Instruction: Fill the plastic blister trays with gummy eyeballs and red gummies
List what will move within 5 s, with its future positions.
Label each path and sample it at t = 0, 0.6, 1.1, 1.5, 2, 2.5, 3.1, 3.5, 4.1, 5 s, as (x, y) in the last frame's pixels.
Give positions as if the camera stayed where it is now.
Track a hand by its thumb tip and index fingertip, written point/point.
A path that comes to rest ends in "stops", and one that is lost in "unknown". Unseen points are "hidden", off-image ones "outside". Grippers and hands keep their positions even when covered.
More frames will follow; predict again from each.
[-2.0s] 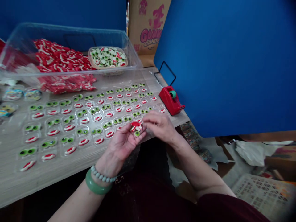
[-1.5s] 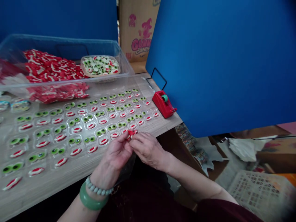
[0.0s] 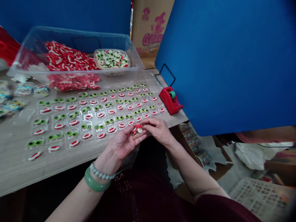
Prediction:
bunch of red gummies: (137, 128) (137, 127) (138, 131) (138, 131) (139, 125) (140, 126) (137, 134) (139, 136) (138, 136) (124, 131)
green gummy eyeball: (140, 130) (154, 113) (155, 110) (156, 107) (157, 105) (157, 105) (157, 105) (157, 105) hidden hidden
green gummy eyeball: hidden hidden hidden hidden hidden hidden (136, 127) (141, 124) (149, 113) (159, 100)
left hand: (135, 126)/(139, 124) (135, 126)/(138, 124) (136, 129)/(138, 127) (137, 129)/(138, 128) (138, 123)/(139, 121) (137, 122)/(139, 121) (134, 121)/(137, 122) (140, 125)/(142, 121) (139, 130)/(141, 129) (128, 122)/(124, 120)
right hand: (145, 125)/(141, 125) (154, 114)/(151, 115) (160, 105)/(158, 104) (160, 103)/(157, 103) (140, 131)/(136, 130) (143, 125)/(143, 125) (140, 129)/(136, 130) (139, 127)/(139, 127) (161, 104)/(161, 103) (126, 122)/(120, 124)

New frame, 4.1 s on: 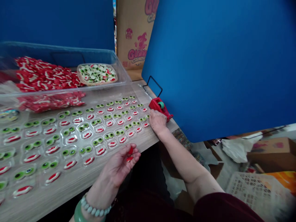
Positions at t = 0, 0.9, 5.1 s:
bunch of red gummies: (131, 154) (115, 153) hidden
green gummy eyeball: (141, 132) (149, 116) hidden
left hand: (132, 147)/(133, 146) (118, 140)/(114, 141) unknown
right hand: (152, 115)/(151, 113) (116, 143)/(110, 146) unknown

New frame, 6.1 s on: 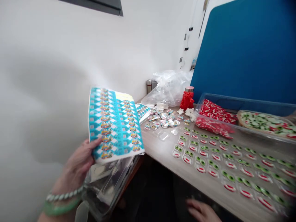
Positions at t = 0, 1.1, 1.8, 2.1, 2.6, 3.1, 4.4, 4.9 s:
blue printed sticker sheet: (115, 125) (161, 193) (166, 207) (166, 192) (163, 191) (166, 192) (169, 188) (169, 191)
candy-shaped sticker: hidden hidden (152, 217) (151, 203) (149, 199) (153, 199) (160, 202) outside
candy-shaped sticker: hidden hidden (155, 215) (154, 206) (153, 195) (156, 195) hidden hidden
left hand: (107, 139)/(107, 135) (140, 188)/(145, 193) (153, 212)/(153, 208) (147, 196)/(147, 199) (144, 210)/(140, 211) (151, 210)/(149, 213) (153, 202)/(153, 201) unknown
right hand: (180, 201)/(178, 197) (188, 205)/(183, 194) outside (155, 214)/(151, 213) (152, 213)/(148, 216) (149, 209)/(150, 219) (159, 206)/(162, 210) outside

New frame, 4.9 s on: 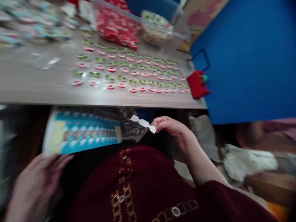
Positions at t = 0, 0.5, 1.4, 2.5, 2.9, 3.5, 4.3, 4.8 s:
candy-shaped sticker: (143, 123) (159, 123) (178, 122) stops
candy-shaped sticker: hidden (72, 138) (70, 140) (73, 133) (77, 133) (76, 134) (79, 138) (173, 127)
candy-shaped sticker: hidden (81, 136) (72, 140) (76, 134) hidden hidden hidden hidden
right hand: (159, 129)/(158, 130) (178, 122)/(178, 123) (73, 156)/(81, 156) (83, 144)/(83, 149) (81, 149)/(85, 151) (82, 144)/(83, 150) (88, 136)/(90, 137) (175, 131)/(174, 133)

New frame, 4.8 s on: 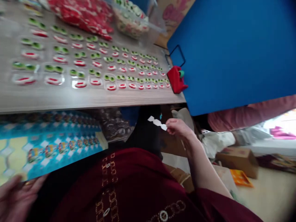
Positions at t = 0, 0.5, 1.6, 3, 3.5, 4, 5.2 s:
blue printed sticker sheet: hidden hidden (31, 139) hidden hidden (46, 144) (40, 139)
candy-shaped sticker: hidden hidden (38, 151) (178, 136) (159, 135) (160, 139) (160, 139)
right hand: (160, 127)/(159, 128) (161, 126)/(160, 128) (55, 158)/(56, 165) (181, 135)/(184, 138) (160, 134)/(161, 137) (100, 146)/(96, 147) (59, 159)/(64, 161)

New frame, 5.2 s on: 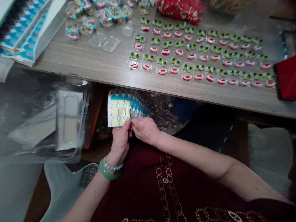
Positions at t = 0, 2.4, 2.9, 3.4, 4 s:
blue printed sticker sheet: (127, 107) hidden hidden (125, 113) (122, 110)
candy-shaped sticker: (133, 113) (224, 112) hidden hidden hidden
right hand: (132, 125)/(133, 128) (227, 110)/(226, 105) (221, 102)/(224, 97) (163, 118)/(159, 119) (124, 129)/(127, 133)

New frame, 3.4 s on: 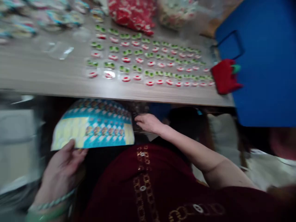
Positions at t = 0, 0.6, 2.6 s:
blue printed sticker sheet: (95, 125) (87, 124) hidden
candy-shaped sticker: (90, 131) (92, 129) (189, 112)
left hand: (74, 143)/(75, 134) (84, 138)/(88, 141) unknown
right hand: (136, 124)/(133, 125) (92, 145)/(96, 149) (193, 118)/(190, 118)

